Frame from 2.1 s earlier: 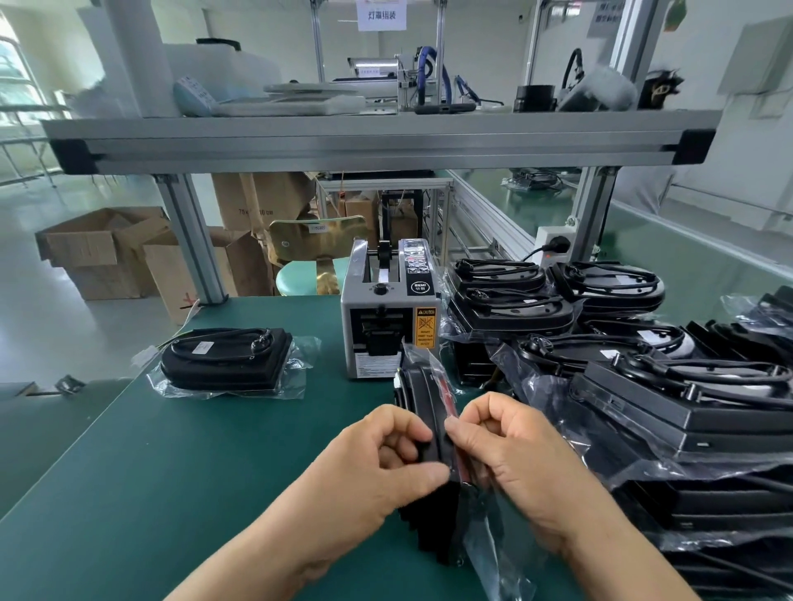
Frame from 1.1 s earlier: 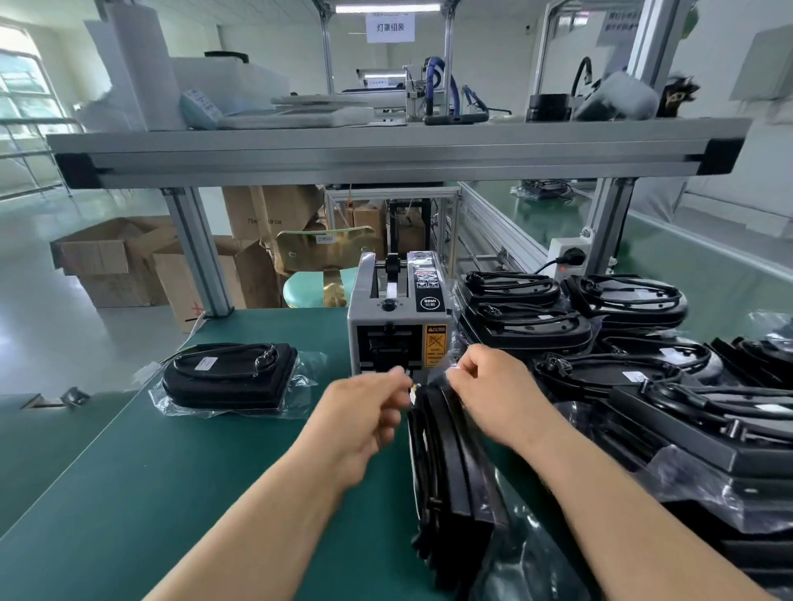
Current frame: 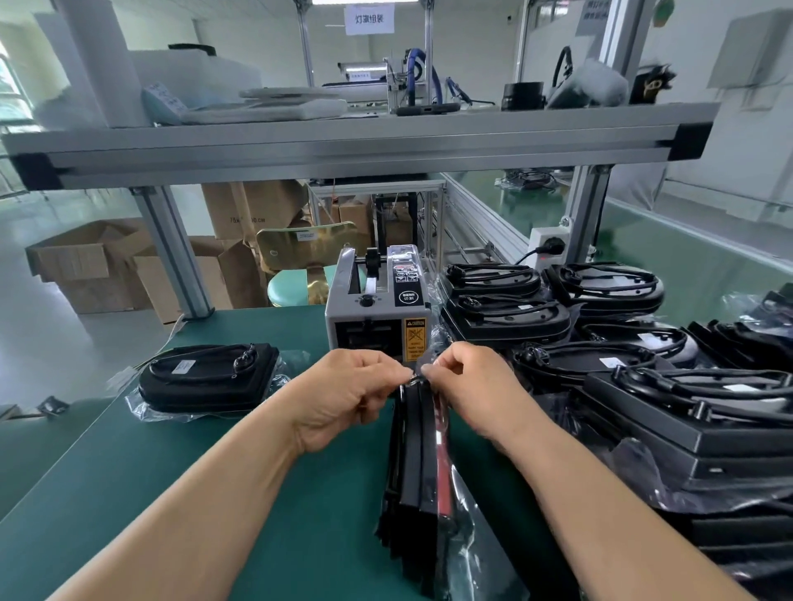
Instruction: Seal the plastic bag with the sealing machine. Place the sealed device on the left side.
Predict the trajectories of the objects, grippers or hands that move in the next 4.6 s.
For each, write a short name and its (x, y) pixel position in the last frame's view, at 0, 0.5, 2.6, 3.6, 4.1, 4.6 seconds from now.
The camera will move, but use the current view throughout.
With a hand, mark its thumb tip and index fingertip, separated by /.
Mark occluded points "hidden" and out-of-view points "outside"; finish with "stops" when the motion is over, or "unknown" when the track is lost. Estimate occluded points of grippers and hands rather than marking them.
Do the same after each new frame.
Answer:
black lamp unit with cable in plastic bag: (418, 477) (416, 485) (304, 511) hidden hidden hidden
black lamp unit with cable in plastic bag: (208, 377) (208, 377) (208, 377) (208, 377) (251, 340) (288, 309)
left hand: (412, 377)/(403, 383) (420, 388)/(412, 392) (208, 488)/(251, 490) unknown
right hand: (421, 363)/(433, 377) (417, 364)/(428, 377) (343, 579)/(353, 480) unknown

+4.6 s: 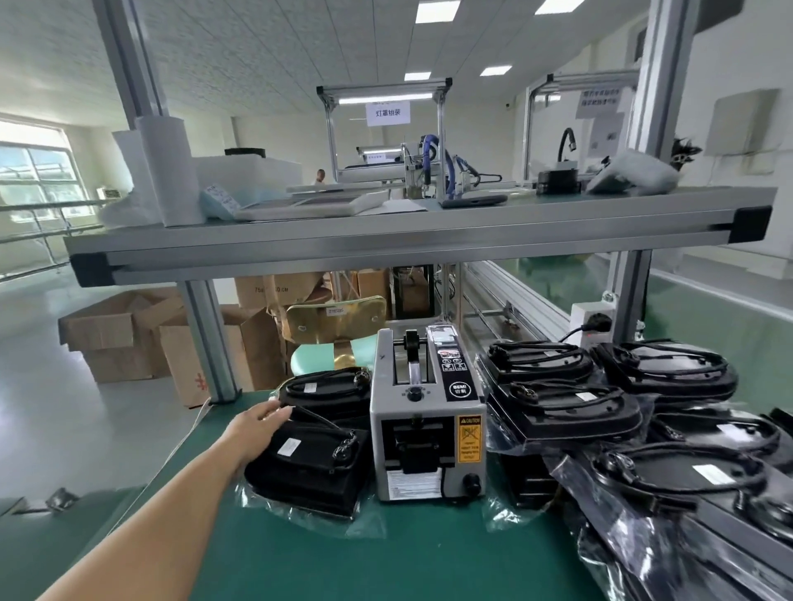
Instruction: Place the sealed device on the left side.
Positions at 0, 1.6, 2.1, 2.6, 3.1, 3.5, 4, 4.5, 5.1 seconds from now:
black lamp unit with cable in plastic bag: (750, 545) hidden outside outside outside outside outside outside outside

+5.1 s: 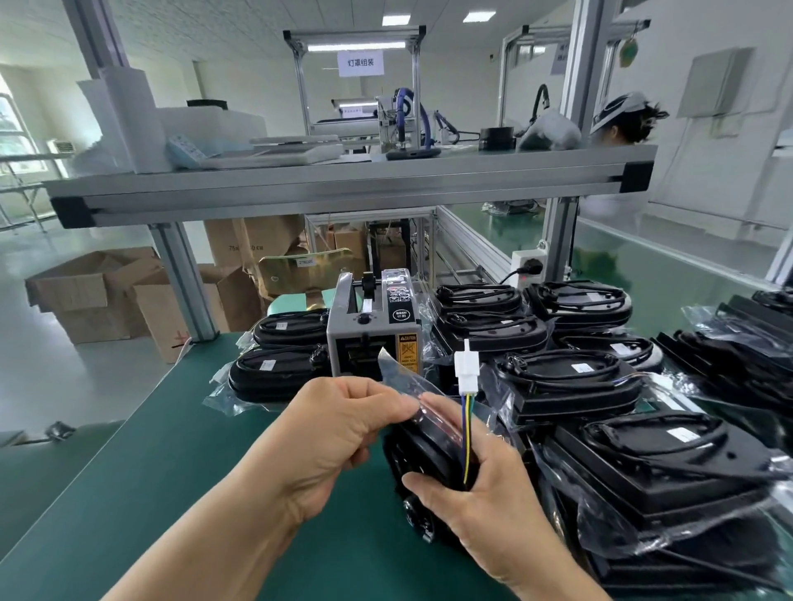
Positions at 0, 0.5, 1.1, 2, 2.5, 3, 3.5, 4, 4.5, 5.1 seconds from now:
left hand: (421, 406)/(407, 416) (412, 406)/(404, 424) (399, 398)/(392, 398) (463, 546)/(445, 450) (435, 544)/(432, 484) (365, 360)/(366, 364) (373, 347)/(368, 350) (433, 445)/(424, 452) (434, 441)/(424, 450) (432, 419)/(415, 420)
right hand: (406, 490)/(414, 408) (402, 486)/(409, 407) (401, 485)/(406, 406) (458, 510)/(446, 409) (432, 470)/(435, 418) (427, 470)/(436, 420) (429, 475)/(440, 430) (429, 479)/(434, 428) (426, 474)/(436, 424) (427, 478)/(427, 431)

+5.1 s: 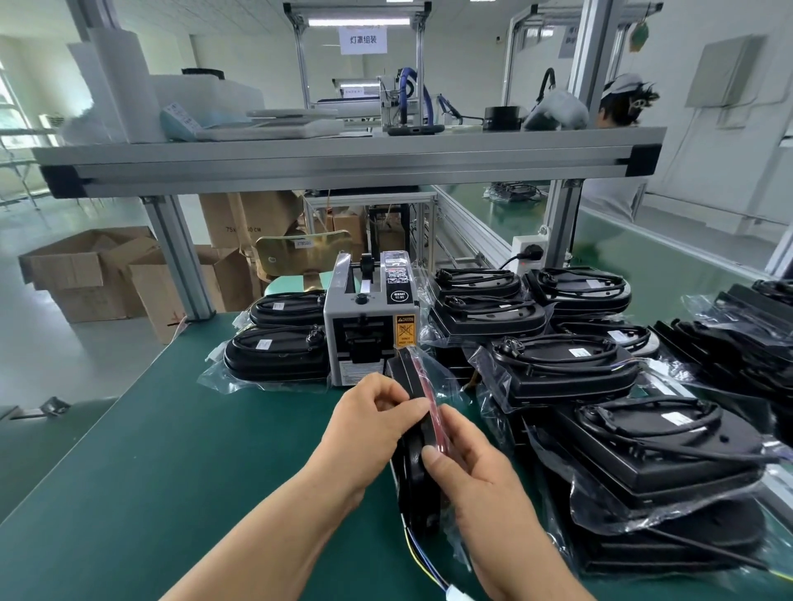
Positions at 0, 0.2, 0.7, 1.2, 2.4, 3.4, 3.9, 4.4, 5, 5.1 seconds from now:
black lamp unit with cable in plastic bag: (418, 442) (421, 439) (426, 447) (424, 451) (419, 463) (418, 461) (419, 463) (424, 457) (439, 439) (440, 441)
left hand: (428, 398)/(411, 400) (438, 433)/(420, 397) (432, 418)/(418, 398) (363, 340)/(360, 341) (409, 356)/(401, 367) (409, 358)/(399, 367) (408, 350)/(400, 366) (420, 374)/(404, 351) (460, 469)/(415, 353) (470, 481)/(419, 358)
right hand: (422, 456)/(423, 410) (422, 456)/(429, 412) (398, 369)/(405, 374) (402, 361)/(413, 356) (394, 382)/(397, 382) (394, 384)/(395, 380) (394, 384)/(396, 378) (390, 412)/(387, 374) (406, 421)/(466, 324) (416, 398)/(464, 334)

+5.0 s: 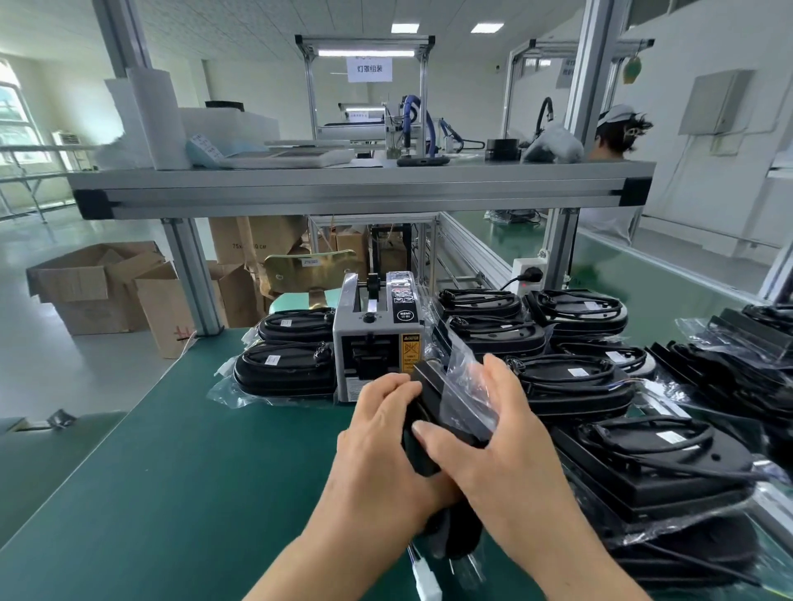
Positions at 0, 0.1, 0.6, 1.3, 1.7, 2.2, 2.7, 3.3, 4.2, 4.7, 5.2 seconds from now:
black lamp unit with cable in plastic bag: (446, 452) (447, 454) (457, 466) (466, 474) (461, 468) (472, 470) (454, 499) (443, 489) (453, 484) (445, 453) (409, 443)
left hand: (467, 480)/(423, 371) (476, 492)/(427, 376) (495, 526)/(446, 387) (442, 420)/(438, 388) (370, 356)/(375, 362) (383, 339)/(379, 344) (461, 444)/(454, 454) (438, 447)/(427, 463) (457, 453)/(412, 440) (462, 473)/(417, 394) (403, 463)/(407, 400)
right hand: (417, 434)/(471, 344) (425, 413)/(469, 353) (439, 371)/(425, 381) (473, 423)/(447, 383) (494, 373)/(447, 376) (505, 432)/(468, 374) (490, 440)/(443, 393) (464, 444)/(431, 393) (479, 455)/(430, 387) (465, 457)/(434, 367) (424, 462)/(434, 379)

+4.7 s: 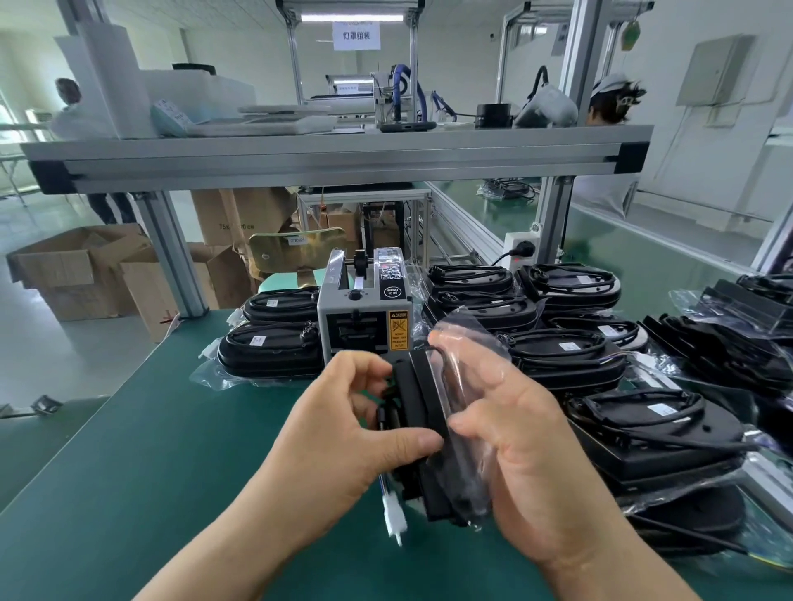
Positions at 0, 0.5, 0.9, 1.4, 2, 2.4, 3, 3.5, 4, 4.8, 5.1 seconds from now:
black lamp unit with cable in plastic bag: (428, 431) (393, 421) (373, 448) (392, 442) (395, 439) (391, 443) (381, 445) (379, 447) (380, 447) (405, 453) (405, 447)
left hand: (444, 452)/(399, 371) (387, 441)/(390, 378) (362, 506)/(360, 439) (367, 410)/(371, 399) (356, 329)/(356, 333) (384, 366)/(366, 379) (401, 439)/(387, 442) (397, 436)/(380, 442) (396, 432)/(373, 418) (402, 402)/(384, 409) (353, 337)/(356, 340)
right hand: (448, 435)/(416, 343) (410, 440)/(419, 356) (430, 393)/(414, 394) (380, 421)/(408, 414) (384, 411)/(414, 411) (391, 409)/(408, 416) (391, 423)/(398, 421) (386, 422)/(396, 423) (386, 420)/(394, 421) (385, 369)/(404, 365) (393, 365)/(406, 371)

